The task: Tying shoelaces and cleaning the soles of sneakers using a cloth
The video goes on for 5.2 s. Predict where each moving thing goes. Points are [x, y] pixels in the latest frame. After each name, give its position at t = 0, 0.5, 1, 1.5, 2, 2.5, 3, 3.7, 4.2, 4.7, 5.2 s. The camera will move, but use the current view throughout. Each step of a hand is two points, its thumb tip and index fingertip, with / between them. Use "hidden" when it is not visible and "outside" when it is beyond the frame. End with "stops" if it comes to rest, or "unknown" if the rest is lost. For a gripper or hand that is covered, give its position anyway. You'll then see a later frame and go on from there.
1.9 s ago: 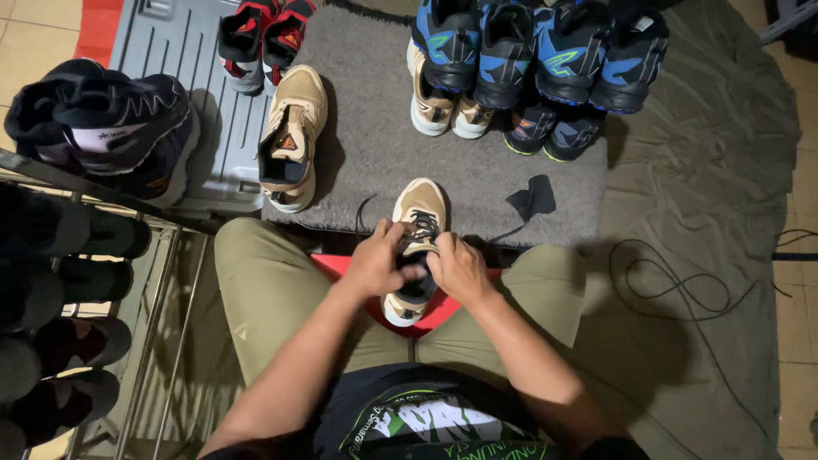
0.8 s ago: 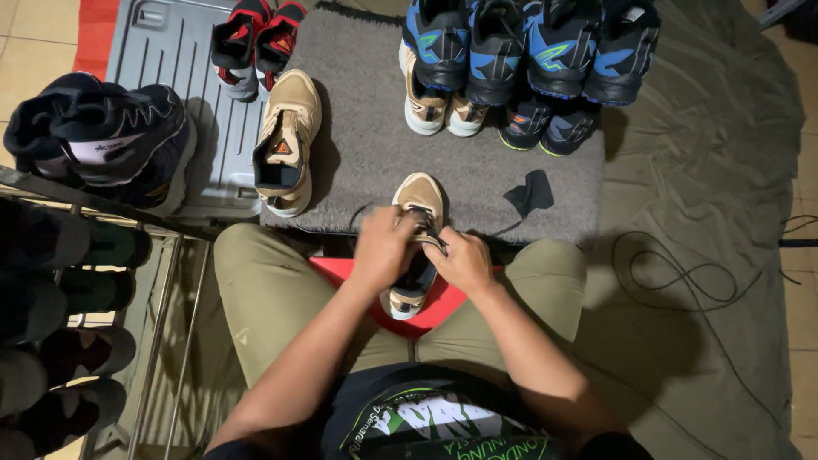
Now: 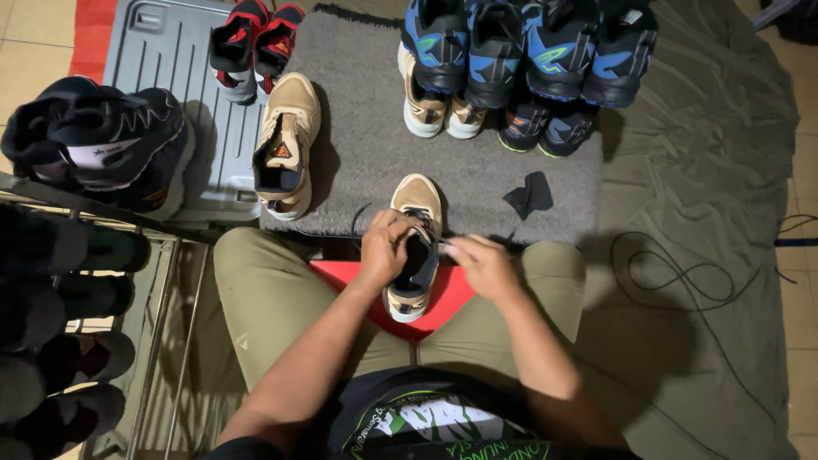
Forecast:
left hand: [412, 230]/[422, 228] [412, 229]/[418, 226] [416, 229]/[421, 226] [416, 229]/[421, 226] [418, 231]/[423, 228] [418, 230]/[422, 227] [422, 233]/[425, 228] [423, 241]/[412, 209] [402, 248]/[401, 245] [393, 247]/[385, 240] [411, 247]/[401, 227]
right hand: [449, 248]/[446, 242] [526, 251]/[524, 248] [417, 277]/[417, 276] [442, 248]/[452, 227] [429, 251]/[434, 252] [429, 263]/[441, 235] [424, 252]/[428, 224] [425, 245]/[429, 229] [418, 237]/[423, 227] [417, 239]/[419, 227] [417, 236]/[425, 230]

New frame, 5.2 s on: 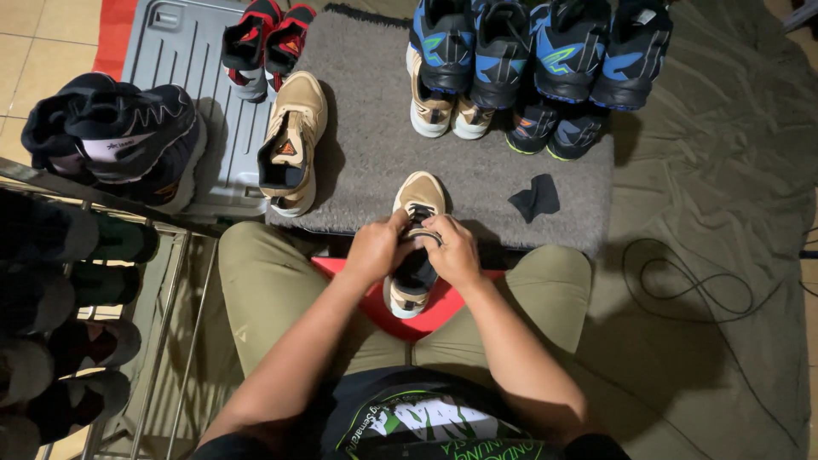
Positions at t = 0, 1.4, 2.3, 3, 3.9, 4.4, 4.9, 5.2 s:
tan sneaker with black laces: [414, 244] [416, 244] [390, 227] [388, 226] [394, 226] [403, 225] [383, 240] [403, 255]
small black cloth: [536, 198] [536, 198] [536, 198] [536, 198] [536, 198] [536, 198] [531, 193] [515, 191]
left hand: [412, 245]/[403, 225] [409, 242]/[404, 234] [365, 198]/[375, 205] [361, 214]/[366, 208] [396, 246]/[387, 206] [420, 249]/[405, 224] [414, 252]/[386, 226] [419, 264]/[386, 224]
right hand: [419, 235]/[427, 229] [412, 273]/[411, 268] [404, 266]/[408, 271] [425, 247]/[438, 253] [442, 245]/[434, 238] [452, 226]/[448, 217] [524, 205]/[539, 179] [514, 199]/[519, 194]

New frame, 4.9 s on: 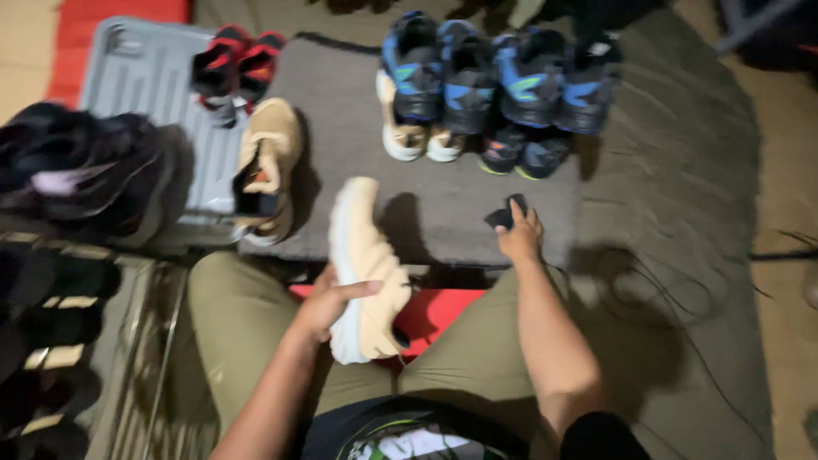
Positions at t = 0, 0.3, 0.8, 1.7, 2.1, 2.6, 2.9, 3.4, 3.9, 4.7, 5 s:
tan sneaker with black laces: [366, 271] [386, 284] [397, 291] [395, 296] [396, 299] [395, 298] [395, 302] [399, 304] [405, 297] stops
small black cloth: [506, 213] [490, 212] [411, 231] [386, 243] [406, 222] [394, 242] [416, 221] [414, 237] [381, 266] [376, 305] [379, 307]
left hand: [397, 283]/[368, 255] [403, 294]/[367, 253] [402, 303]/[372, 262] [402, 306]/[376, 262] [404, 311]/[382, 264] [401, 310]/[384, 263] [408, 314]/[391, 260] [409, 311]/[396, 261] [397, 280]/[404, 273] [385, 267]/[392, 264] [398, 277]/[394, 263]
right hand: [500, 225]/[513, 200] [490, 220]/[494, 215] [411, 236]/[408, 228] [387, 288]/[379, 265] [402, 264]/[397, 239] [388, 289]/[384, 260] [411, 246]/[418, 212] [417, 228]/[424, 208] [397, 260]/[404, 248] [374, 332]/[379, 331] [389, 313]/[395, 314]

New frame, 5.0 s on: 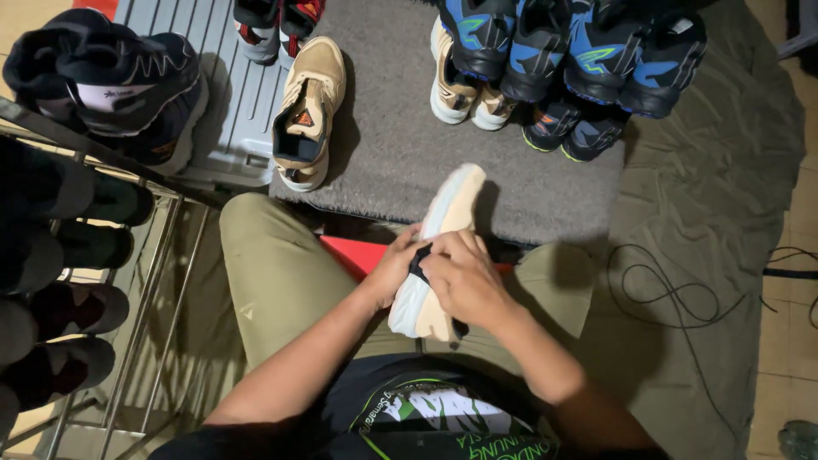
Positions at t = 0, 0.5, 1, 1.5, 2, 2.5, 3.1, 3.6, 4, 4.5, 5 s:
tan sneaker with black laces: [437, 254] [421, 234] [410, 228] [384, 210] [371, 198] [383, 199] [421, 208] [402, 202] [410, 213] [415, 223] [407, 218]
small black cloth: [421, 262] [407, 245] [401, 249] [403, 248] [425, 287] [398, 280] [404, 273] [410, 282] [440, 281] [424, 284] [439, 260]
left hand: [435, 237]/[429, 224] [412, 219]/[400, 214] [399, 209]/[387, 208] [374, 195]/[350, 198] [346, 177]/[348, 172] [367, 186]/[344, 185] [409, 198]/[392, 183] [372, 185]/[401, 188] [384, 196]/[417, 198] [384, 207]/[394, 197] [448, 258]/[402, 217]
right hand: [427, 270]/[431, 272] [418, 266]/[415, 271] [411, 268]/[408, 273] [403, 267]/[405, 266] [438, 279]/[435, 276] [398, 262]/[398, 256] [410, 244]/[410, 240] [432, 280]/[427, 275] [455, 259]/[453, 257] [433, 258]/[434, 253] [432, 251]/[436, 238]

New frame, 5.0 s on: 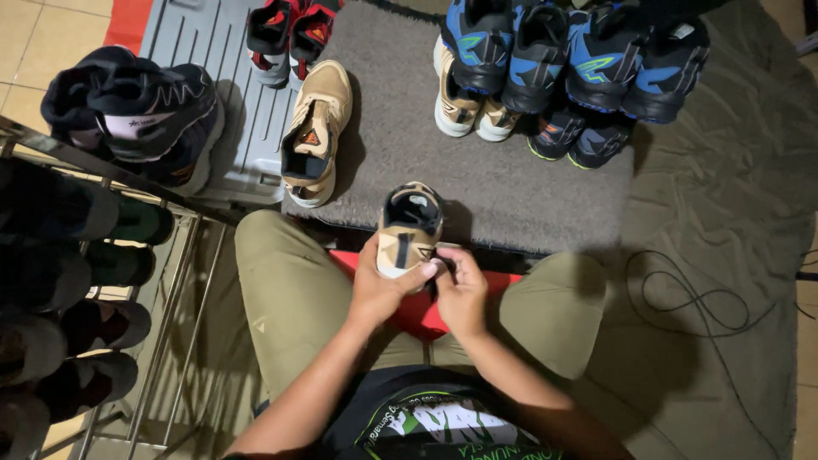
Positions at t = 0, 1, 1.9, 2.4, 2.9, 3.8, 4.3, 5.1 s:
tan sneaker with black laces: [410, 231] [422, 228] [425, 234] [419, 228] [427, 227] stops
small black cloth: [442, 272] [479, 243] [509, 232] [435, 241] [402, 266] [413, 259] [417, 258] [427, 251]
left hand: [450, 270]/[406, 231] [384, 254]/[390, 253] [374, 252]/[396, 244] [383, 237]/[394, 244] [387, 242]/[395, 248] stops
right hand: [436, 264]/[439, 250] [474, 229]/[475, 232] [509, 221]/[507, 218] [434, 243]/[430, 244] [403, 264]/[399, 267] [412, 258]/[408, 257] [415, 253]/[412, 252] [424, 242]/[425, 240]

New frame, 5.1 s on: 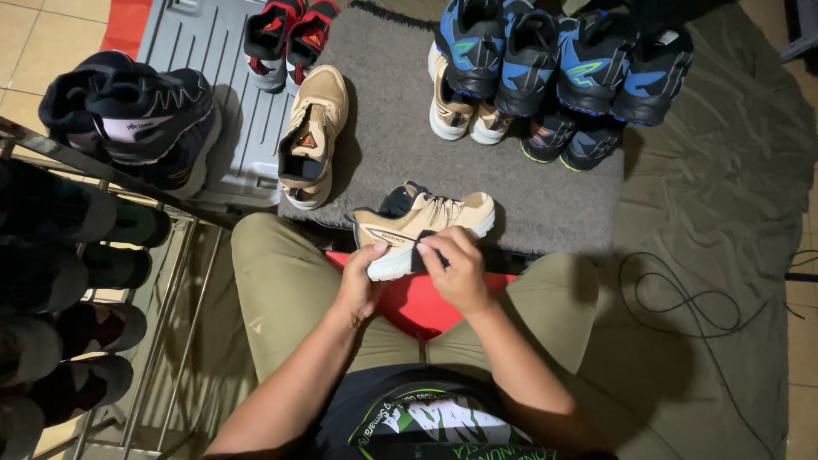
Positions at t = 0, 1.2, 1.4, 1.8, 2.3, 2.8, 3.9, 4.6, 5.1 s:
tan sneaker with black laces: [422, 227] [428, 233] [430, 235] [434, 233] [425, 230] [419, 228] [425, 230] [437, 237] [399, 210]
small black cloth: [424, 253] [485, 226] [480, 233] [423, 255] [417, 257] [429, 249] [476, 226] [522, 217] [454, 247]
left hand: [385, 245]/[391, 251] [386, 261]/[395, 248] [387, 258]/[398, 245] [385, 257]/[394, 253] [390, 247]/[395, 248] [386, 248]/[390, 245] [400, 239]/[384, 233] [402, 250]/[390, 236] [401, 237]/[369, 220]
right hand: [421, 244]/[422, 242] [491, 221]/[489, 222] [479, 227]/[478, 226] [423, 266]/[413, 266] [421, 265]/[416, 267] [441, 255]/[433, 257] [480, 228]/[484, 228] [532, 215]/[527, 216] [459, 234]/[463, 236]

